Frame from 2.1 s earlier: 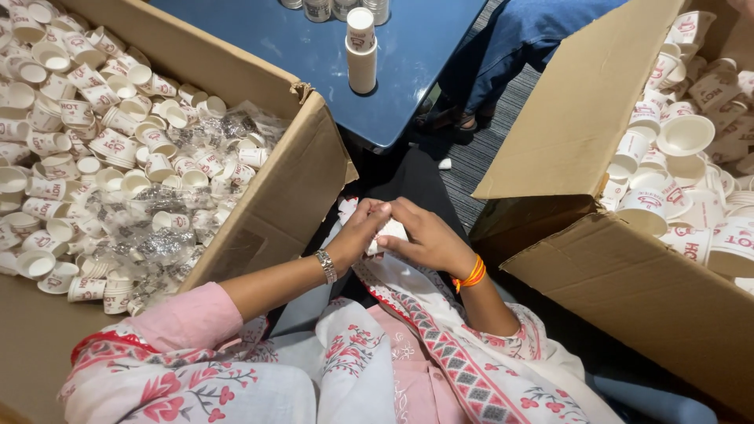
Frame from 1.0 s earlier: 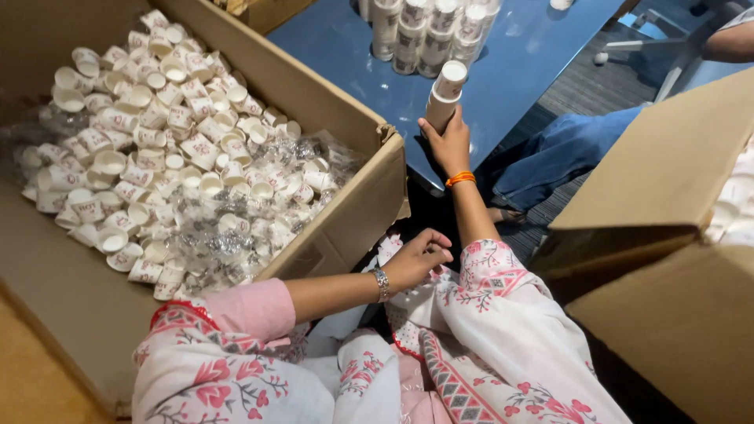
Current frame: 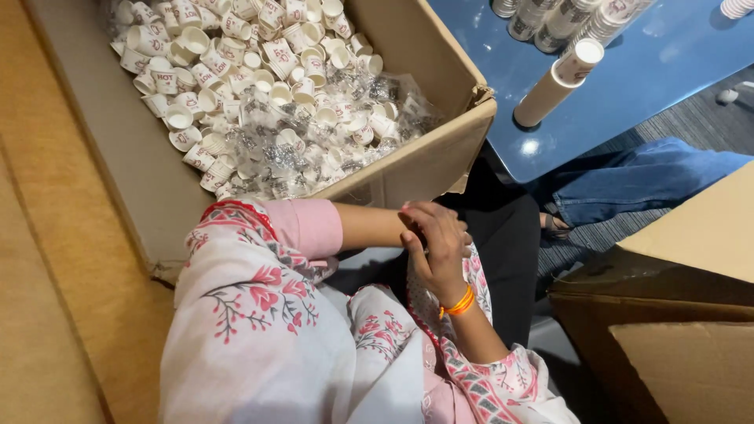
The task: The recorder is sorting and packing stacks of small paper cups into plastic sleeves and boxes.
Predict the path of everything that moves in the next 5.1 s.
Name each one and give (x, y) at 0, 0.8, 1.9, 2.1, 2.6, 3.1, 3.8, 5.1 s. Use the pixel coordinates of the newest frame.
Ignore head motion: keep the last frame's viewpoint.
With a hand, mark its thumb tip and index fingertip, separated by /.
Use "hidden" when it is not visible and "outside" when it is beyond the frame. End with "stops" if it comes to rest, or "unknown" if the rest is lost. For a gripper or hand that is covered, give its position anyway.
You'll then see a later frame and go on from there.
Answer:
clear plastic sleeve: hidden hidden (583, 349) (572, 340) (560, 337) (582, 381) (552, 323) (548, 331)
left hand: (460, 246)/(467, 235) (310, 107)/(304, 106) (548, 339)/(549, 321) (514, 308)/(512, 299) (512, 295)/(503, 289) outside outside (498, 261)/(501, 252)
right hand: (404, 227)/(407, 211) (482, 259)/(481, 254) (643, 383)/(661, 378) (631, 373)/(644, 374) (629, 368)/(633, 373) (635, 363)/(637, 367) (632, 360)/(633, 362) (588, 328)/(588, 328)

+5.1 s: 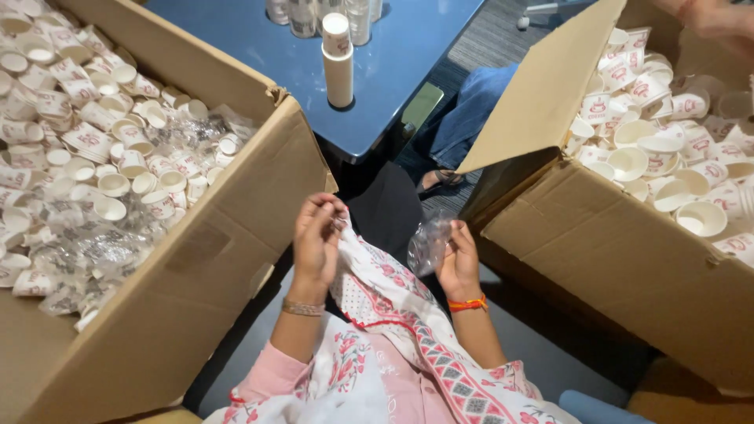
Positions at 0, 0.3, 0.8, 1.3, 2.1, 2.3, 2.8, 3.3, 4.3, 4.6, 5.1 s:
tall stack of paper cups: (338, 64) (338, 64) (338, 64) (338, 64) (348, 36) (340, 77) (351, 105) (363, 120) (352, 101) (373, 30) (371, 15)
clear plastic sleeve: (429, 246) (389, 259) (430, 249) (346, 24) (370, 48) (359, 94) (361, 120) (370, 128) (357, 108) (378, 31) (373, 17)
left hand: (332, 209)/(331, 200) (395, 242)/(396, 229) (388, 232)/(391, 235) (321, 31)/(326, 36) (330, 73)/(330, 76) (331, 69)/(338, 72) (355, 81)/(358, 83) (374, 99)/(372, 103) (350, 74)/(356, 88) (373, 93)/(350, 75) (377, 110)/(350, 86)
right hand: (454, 225)/(455, 225) (415, 231)/(417, 231) (425, 244)/(419, 233) (369, 52)/(367, 35) (368, 93)/(366, 83) (361, 93)/(359, 86) (369, 84)/(369, 78) (378, 81)/(386, 73) (349, 112)/(355, 86) (369, 72)/(393, 61) (379, 44)/(404, 36)

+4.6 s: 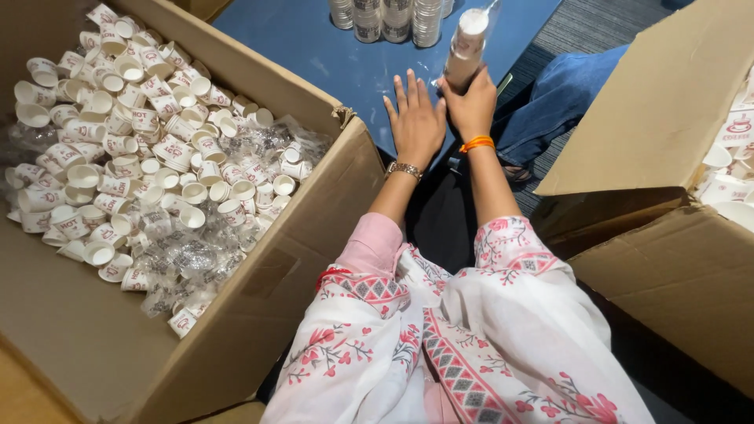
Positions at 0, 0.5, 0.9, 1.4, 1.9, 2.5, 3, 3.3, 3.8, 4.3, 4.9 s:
tall stack of paper cups: (465, 51) (457, 22) outside stops
clear plastic sleeve: (468, 47) (457, 22) outside stops
short stack of paper cups: hidden hidden hidden hidden hidden hidden hidden (231, 136) (258, 109) (266, 150) (278, 176)
left hand: (442, 102)/(417, 80) (447, 120)/(416, 93) (452, 126)/(421, 93) (452, 148)/(434, 102) (379, 129)/(384, 91) (262, 215)/(235, 185) (247, 188)/(246, 170) (228, 148)/(215, 124) (211, 139)/(197, 129) (251, 149)/(259, 154) (241, 154)/(237, 130)
right hand: (440, 79)/(467, 63) (449, 39)/(478, 27) (446, 57)/(481, 36) (433, 106)/(433, 88) (321, 184)/(310, 169) (292, 152)/(311, 153) (293, 151)/(311, 148) (260, 180)/(223, 109) (261, 122)/(258, 100) (260, 166)/(238, 140) (272, 193)/(246, 168)

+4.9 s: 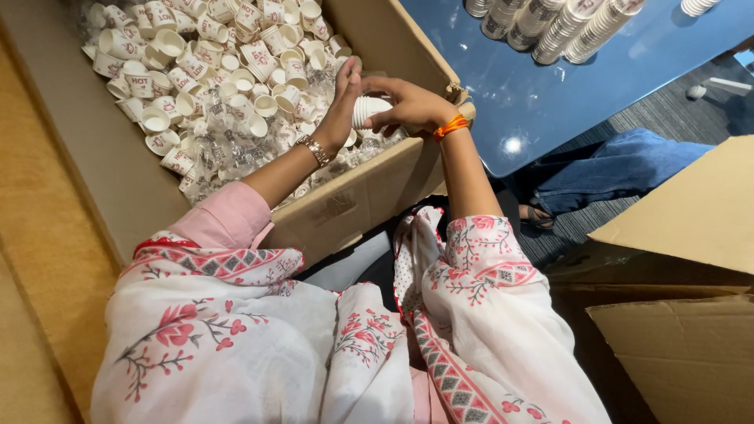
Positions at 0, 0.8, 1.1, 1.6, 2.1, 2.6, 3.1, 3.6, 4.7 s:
short stack of paper cups: (372, 112) (357, 103) (361, 101) (379, 71) (393, 73) (510, 64) (493, 89) stops
left hand: (355, 75)/(353, 53) (250, 73)/(247, 56) (274, 98)/(274, 75) (338, 43)/(332, 45) (366, 67)/(383, 102) (407, 122)/(414, 109) (400, 136)/(398, 105) (281, 39)/outside (270, 29)/(254, 8)
right hand: (368, 123)/(354, 89) (360, 118)/(359, 87) (359, 118)/(366, 89) (369, 85)/(380, 60) (383, 76)/(400, 45) (477, 68)/(527, 51) (399, 41)/(408, 23) (348, 107)/(354, 95) (365, 100)/(368, 87)

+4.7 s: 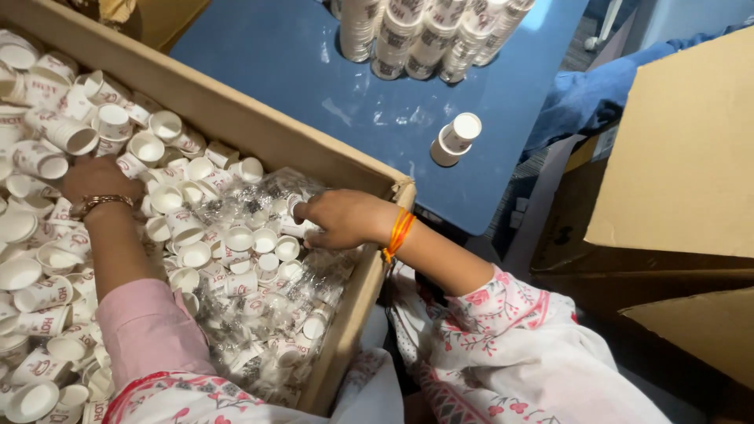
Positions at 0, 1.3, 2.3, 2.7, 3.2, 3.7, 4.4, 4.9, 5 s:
short stack of paper cups: hidden (279, 305) (297, 301) (294, 303) (299, 304) (296, 307) (277, 309) (276, 298) (276, 297)
left hand: (143, 181)/(110, 169) (265, 304)/(251, 283) (282, 297)/(274, 278) (282, 300)/(275, 282) (290, 307)/(285, 289) (286, 300)/(286, 293) (268, 307)/(257, 289) (262, 300)/(242, 287) (266, 295)/(249, 282)
right hand: (309, 244)/(302, 221) (281, 301)/(249, 267) (299, 294)/(264, 266) (304, 297)/(275, 270) (298, 281)/(286, 274) (315, 301)/(276, 283) (321, 305)/(282, 285) (319, 319)/(271, 293) (317, 315)/(270, 289)

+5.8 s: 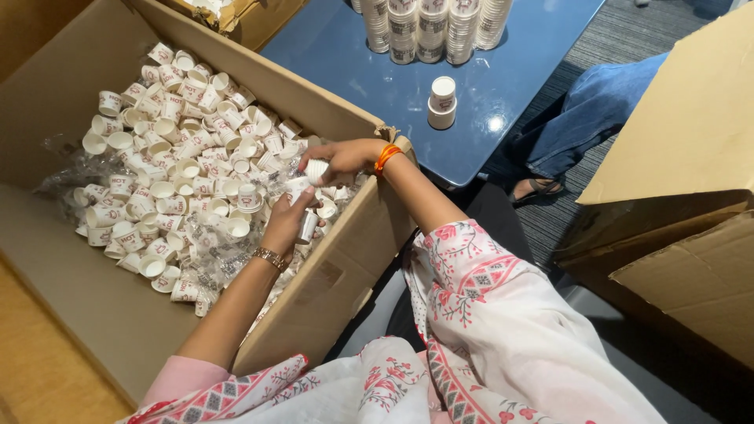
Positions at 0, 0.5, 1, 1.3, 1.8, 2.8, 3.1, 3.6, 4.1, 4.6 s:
short stack of paper cups: (304, 188) (318, 193) (312, 184) (304, 149) (297, 179) (304, 207) (307, 219) (371, 132) (475, 59) (437, 84)
left hand: (311, 188)/(313, 193) (330, 217)/(314, 195) (312, 195)/(288, 171) (292, 186)/(287, 180) (314, 201)/(273, 169) (284, 185)/(305, 186) (261, 186)/(295, 191) (245, 188)/(282, 189) (249, 186)/(283, 188) (297, 203)/(301, 201)
right hand: (319, 187)/(298, 173) (322, 194)/(311, 184) (319, 192)/(294, 181) (307, 157)/(285, 131) (307, 183)/(300, 180) (322, 205)/(294, 192) (324, 227)/(287, 210) (362, 156)/(372, 106) (455, 74)/(484, 44) (423, 107)/(447, 79)

